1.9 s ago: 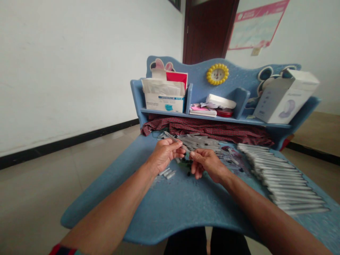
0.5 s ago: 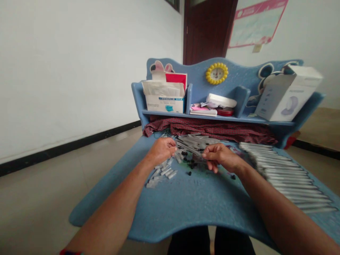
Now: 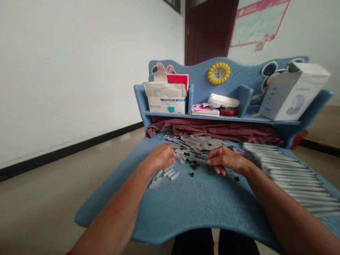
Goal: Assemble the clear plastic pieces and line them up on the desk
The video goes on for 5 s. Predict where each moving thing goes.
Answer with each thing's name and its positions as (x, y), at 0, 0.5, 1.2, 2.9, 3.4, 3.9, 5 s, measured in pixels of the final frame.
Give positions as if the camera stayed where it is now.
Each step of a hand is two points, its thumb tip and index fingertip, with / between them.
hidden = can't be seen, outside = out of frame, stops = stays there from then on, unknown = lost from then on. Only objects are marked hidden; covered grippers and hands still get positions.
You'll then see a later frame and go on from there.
clear plastic pen barrel: (197, 160) (198, 160) (201, 157) (197, 149) (198, 145) (280, 168) hidden
clear plastic pen cap: hidden hidden (179, 151) (180, 145) (185, 144) (266, 169) hidden
left hand: (173, 161)/(172, 163) (174, 162)/(174, 166) (179, 156)/(179, 158) (181, 144)/(178, 147) (184, 142)/(182, 148) (189, 147)/(187, 151) (185, 153)/(182, 157)
right hand: (207, 163)/(210, 166) (206, 164)/(210, 166) (209, 160)/(212, 163) (201, 155)/(205, 160) (199, 154)/(195, 153) (291, 172)/(284, 173) (254, 186)/(253, 190)

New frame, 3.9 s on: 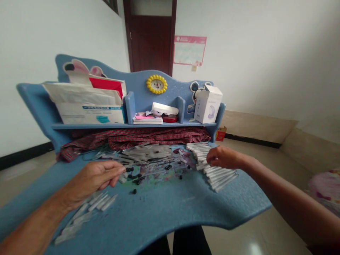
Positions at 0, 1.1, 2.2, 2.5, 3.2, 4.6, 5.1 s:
clear plastic pen barrel: (206, 164) hidden (216, 198) stops
clear plastic pen barrel: hidden hidden hidden (116, 165) (96, 161) (96, 163) (97, 164)
thin pen refill: hidden hidden hidden hidden hidden (146, 170) (148, 177)
left hand: (125, 169)/(126, 173) (120, 177)/(118, 183) (118, 176)/(116, 183) (119, 168)/(120, 174) (105, 161)/(104, 166) stops
right hand: (212, 165)/(209, 166) (191, 186)/(191, 190) (150, 162)/(154, 165) (135, 173)/(140, 177) (149, 173)/(151, 176) (153, 172)/(156, 173) (161, 181)/(164, 187)

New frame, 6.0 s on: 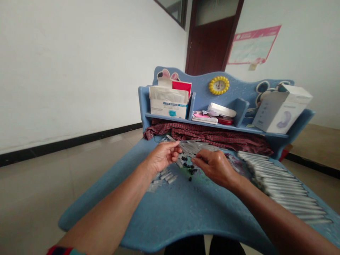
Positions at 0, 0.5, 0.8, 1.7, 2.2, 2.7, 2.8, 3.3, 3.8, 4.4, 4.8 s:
small black pen plug: (190, 179) (190, 179) (191, 179) (192, 162) (192, 152) (193, 154) stops
right hand: (195, 159)/(197, 164) (190, 173)/(192, 174) (193, 178)/(192, 181) (193, 155)/(192, 154) (195, 155)/(193, 153) (196, 159)/(194, 157) (196, 159)/(193, 157) (195, 159)/(194, 160) (195, 157)/(195, 165) (195, 161)/(195, 162) (195, 156)/(194, 166)

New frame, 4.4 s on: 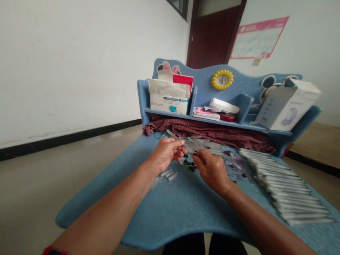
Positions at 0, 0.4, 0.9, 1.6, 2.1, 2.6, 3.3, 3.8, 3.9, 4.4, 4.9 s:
clear plastic pen barrel: (180, 141) (181, 141) (181, 140) (181, 141) (181, 141) (180, 141) (181, 142) (181, 142) (181, 142) (180, 144) (168, 133)
left hand: (185, 143)/(183, 146) (186, 143)/(185, 145) (186, 142)/(184, 145) (186, 143)/(184, 146) (186, 143)/(184, 146) (185, 143)/(184, 146) (186, 143)/(184, 147) (186, 144)/(184, 147) (185, 143)/(184, 147) (183, 144)/(183, 146) (168, 132)/(169, 133)
right hand: (195, 158)/(195, 160) (196, 153)/(194, 163) (194, 156)/(194, 163) (196, 154)/(194, 164) (195, 155)/(192, 162) (193, 157)/(194, 161) (196, 155)/(194, 161) (196, 154)/(192, 164) (196, 154)/(193, 164) (196, 157)/(196, 164) (198, 179)/(204, 184)

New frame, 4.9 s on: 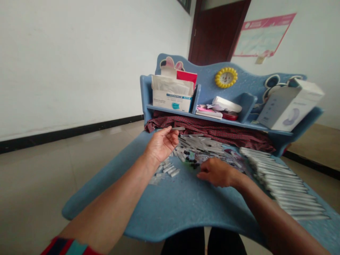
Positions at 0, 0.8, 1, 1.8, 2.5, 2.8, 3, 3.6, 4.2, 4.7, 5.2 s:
clear plastic pen barrel: (172, 130) (175, 131) (176, 132) (178, 133) (189, 139) (189, 141) stops
small black pen plug: hidden hidden hidden hidden (206, 148) (203, 148) (203, 149) (201, 150) (199, 150) (200, 151) hidden
left hand: (171, 128)/(172, 130) (176, 130)/(177, 133) (177, 131)/(178, 133) (181, 134)/(182, 136) (187, 140)/(189, 141) (189, 140)/(190, 143) (189, 141)/(191, 143) stops
right hand: (200, 175)/(206, 181) (201, 162)/(200, 162) (199, 166)/(199, 166) (203, 164)/(200, 165) (209, 149)/(208, 148) (206, 150)/(206, 148) (205, 151)/(206, 148) (203, 153)/(203, 151) (203, 155)/(200, 154) (201, 153)/(200, 154) (201, 153)/(200, 159)

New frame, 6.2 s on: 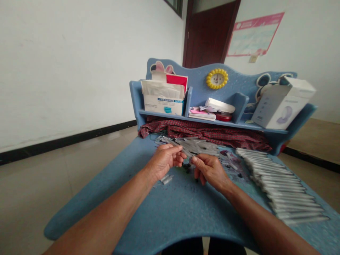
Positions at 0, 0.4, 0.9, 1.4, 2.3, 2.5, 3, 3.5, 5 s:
clear plastic pen barrel: (179, 148) (179, 148) (180, 147) (182, 149) (189, 178) (187, 179) (186, 181) (198, 171) (268, 177)
clear plastic pen cap: hidden hidden hidden hidden hidden hidden hidden (181, 169) (249, 174)
left hand: (183, 149)/(182, 151) (184, 149)/(182, 152) (185, 149)/(186, 150) (192, 156)/(190, 158) (166, 179)/(169, 179) (165, 180)/(168, 180) (167, 180)/(169, 183) (181, 170)/(182, 170) (197, 162)/(198, 163)
right hand: (192, 159)/(193, 167) (193, 159)/(193, 166) (197, 157)/(195, 168) (188, 163)/(188, 163) (208, 184)/(206, 188) (205, 184)/(203, 188) (205, 186)/(206, 192) (215, 178)/(214, 183) (289, 185)/(282, 186)

